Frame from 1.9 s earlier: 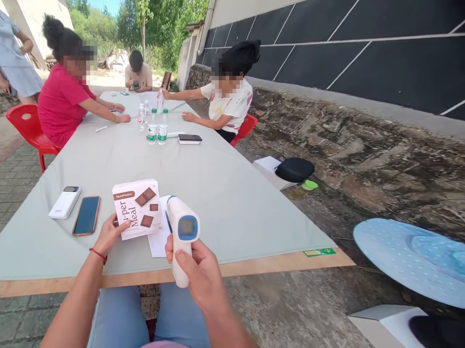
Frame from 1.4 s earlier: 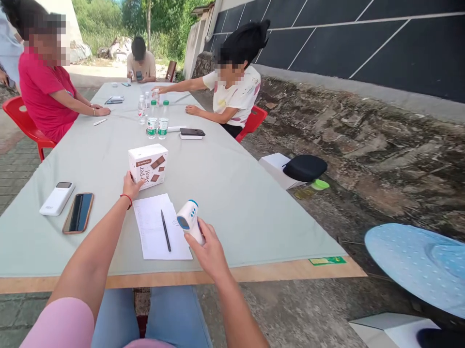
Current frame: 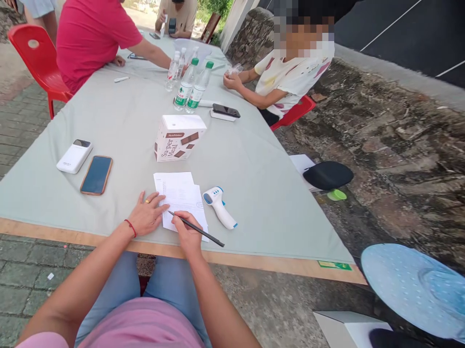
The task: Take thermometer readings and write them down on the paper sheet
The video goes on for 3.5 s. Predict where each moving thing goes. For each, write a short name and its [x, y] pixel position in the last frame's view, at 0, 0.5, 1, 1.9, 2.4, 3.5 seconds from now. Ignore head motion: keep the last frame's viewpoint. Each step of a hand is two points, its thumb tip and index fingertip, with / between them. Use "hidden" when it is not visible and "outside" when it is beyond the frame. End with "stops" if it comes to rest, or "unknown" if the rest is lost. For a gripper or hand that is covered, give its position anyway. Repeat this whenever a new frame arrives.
left hand: [162, 215]/[170, 208] [167, 229]/[170, 208] stops
right hand: [175, 217]/[173, 216] [174, 224]/[174, 223] [170, 224]/[170, 227] stops

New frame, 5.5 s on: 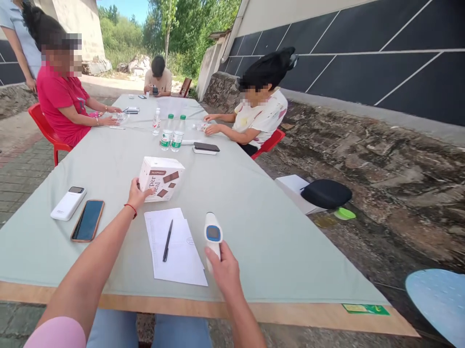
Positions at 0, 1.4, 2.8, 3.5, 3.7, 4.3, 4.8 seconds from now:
white Super Meal box with chocolate pictures: [161, 179] [145, 226] hidden [168, 177] stops
white and blue infrared thermometer: [213, 239] [163, 240] [211, 234] [215, 247] stops
black pen: [168, 240] [168, 240] [168, 240] [172, 241] [179, 247] [184, 286] [185, 279]
left hand: [152, 191]/[140, 180] [135, 237]/[129, 222] unknown
right hand: [205, 249]/[203, 243] [154, 245]/[153, 246] [207, 249]/[205, 233] [170, 236]/[173, 228] [180, 242]/[174, 233] [173, 272]/[169, 262] [166, 274]/[164, 275]

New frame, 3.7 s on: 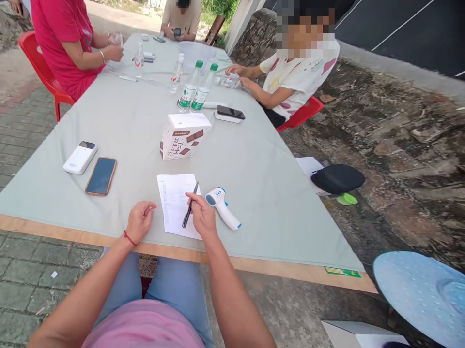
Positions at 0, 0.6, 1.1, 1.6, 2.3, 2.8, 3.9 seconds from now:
black pen: [190, 205] [194, 236] [194, 232] [191, 233] [192, 232] [193, 232] [196, 232]
left hand: [152, 210]/[157, 210] [163, 219]/[167, 218] [166, 228]/[167, 220] stops
right hand: [190, 201]/[184, 193] [181, 225]/[178, 217] [173, 227]/[171, 228] stops

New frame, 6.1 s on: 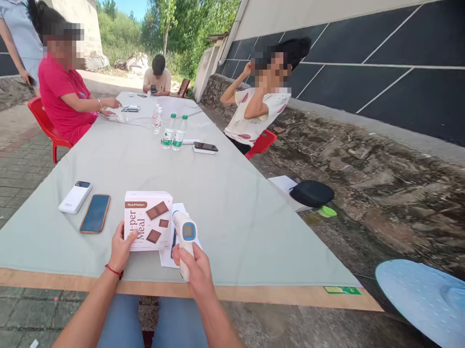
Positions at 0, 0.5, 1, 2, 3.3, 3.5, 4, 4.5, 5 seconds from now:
white Super Meal box with chocolate pictures: [147, 220] [150, 223] [150, 222] [151, 221] [172, 176] [175, 178] stops
white and blue infrared thermometer: [185, 240] [167, 236] [167, 236] [191, 242] [222, 238] [227, 249] stops
black pen: [174, 243] [174, 243] [174, 243] [174, 243] [174, 243] [174, 243] [182, 236] [195, 267] [195, 267]
left hand: [138, 228]/[132, 219] [141, 233]/[135, 221] [140, 233]/[135, 221] [141, 232]/[136, 221] [158, 189]/[150, 182] [155, 212]/[150, 201] [149, 246]/[148, 233] [163, 263]/[163, 248] [169, 268]/[170, 250]
right hand: [180, 248]/[178, 256] [163, 243]/[164, 251] [162, 242]/[164, 253] [190, 254]/[176, 254] [217, 246]/[224, 235] [193, 239]/[195, 229] [180, 233]/[173, 221] [185, 254]/[178, 246] [174, 262]/[175, 266]

